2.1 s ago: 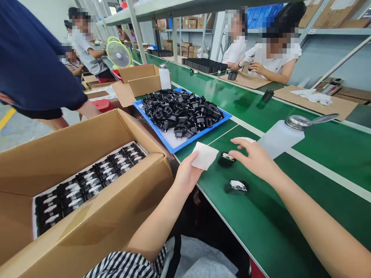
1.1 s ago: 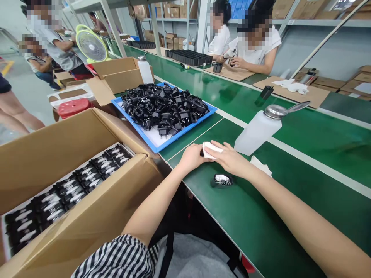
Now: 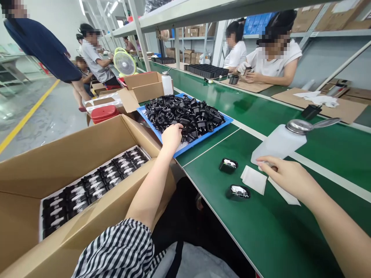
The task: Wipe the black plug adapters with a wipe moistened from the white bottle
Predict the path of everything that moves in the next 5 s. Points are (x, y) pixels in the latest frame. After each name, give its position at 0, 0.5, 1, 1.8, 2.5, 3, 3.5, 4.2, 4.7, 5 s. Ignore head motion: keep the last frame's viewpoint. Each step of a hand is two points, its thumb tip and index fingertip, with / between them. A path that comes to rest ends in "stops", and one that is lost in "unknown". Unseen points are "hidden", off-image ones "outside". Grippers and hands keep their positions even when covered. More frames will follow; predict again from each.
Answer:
black adapter housing: (238, 193) (238, 193) (238, 193) (238, 193) (238, 193) (238, 193) (232, 184) (231, 178) (234, 181) (234, 181)
black two-pin plug cap: (180, 130) (238, 153) (229, 160) (234, 165) (229, 161) stops
black two-pin plug cap: hidden hidden hidden hidden hidden (246, 157) (242, 173) (246, 168) (252, 165) (252, 169)
left hand: (179, 130)/(183, 128) (238, 155)/(236, 154) (229, 168)/(231, 158) (226, 173)/(225, 161) (177, 129)/(182, 130) (247, 162)/(242, 161) (233, 189)/(233, 177) (231, 180)/(227, 169) (215, 163)/(212, 173) (219, 166)/(222, 168)
right hand: (259, 163)/(254, 163) (240, 155)/(238, 146) (230, 164)/(230, 160) (231, 168)/(233, 165) (249, 164)/(246, 157) (243, 173)/(245, 151) (243, 178)/(238, 168) (245, 175)/(244, 166) (259, 167)/(253, 171) (258, 169)/(250, 172)

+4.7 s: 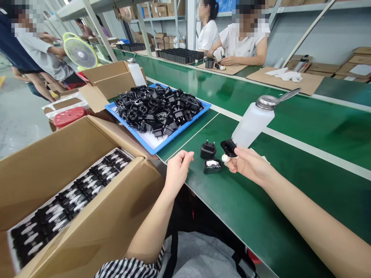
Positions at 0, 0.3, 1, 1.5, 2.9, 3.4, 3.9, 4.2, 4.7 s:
black adapter housing: (213, 166) (213, 166) (213, 167) (212, 168) hidden hidden (214, 176) (215, 173) (211, 174)
black two-pin plug cap: (228, 148) (228, 151) (215, 161) (213, 164) hidden hidden (216, 172) (216, 169) (213, 168)
left hand: (192, 152)/(192, 163) (197, 154)/(200, 156) (212, 168)/(212, 158) (213, 172)/(210, 164) unknown
right hand: (233, 148)/(230, 153) (232, 150)/(227, 154) (216, 168)/(212, 157) (216, 171)/(210, 163) unknown

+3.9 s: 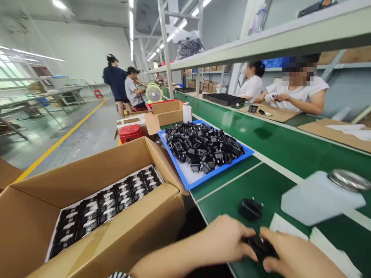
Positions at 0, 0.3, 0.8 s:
black two-pin plug cap: (261, 244) (263, 241) (257, 236)
left hand: (261, 257)/(255, 243) (248, 248)/(246, 236) (245, 253)/(246, 240)
right hand: (271, 256)/(261, 247) (264, 258)/(261, 244) (260, 252)/(264, 244)

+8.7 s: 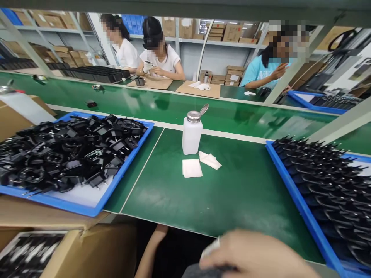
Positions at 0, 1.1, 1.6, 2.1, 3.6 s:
folded white square wipe: (192, 168) (191, 168) (164, 143) (168, 136) (172, 137)
right hand: (217, 262)/(203, 262) (210, 153)/(209, 151) (190, 140)/(190, 124) (193, 141)/(195, 126) (200, 147)/(201, 138)

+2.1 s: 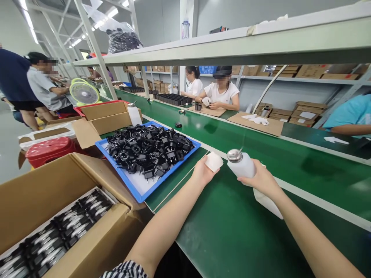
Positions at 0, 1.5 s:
right hand: (238, 176)/(245, 161) (246, 187)/(249, 177)

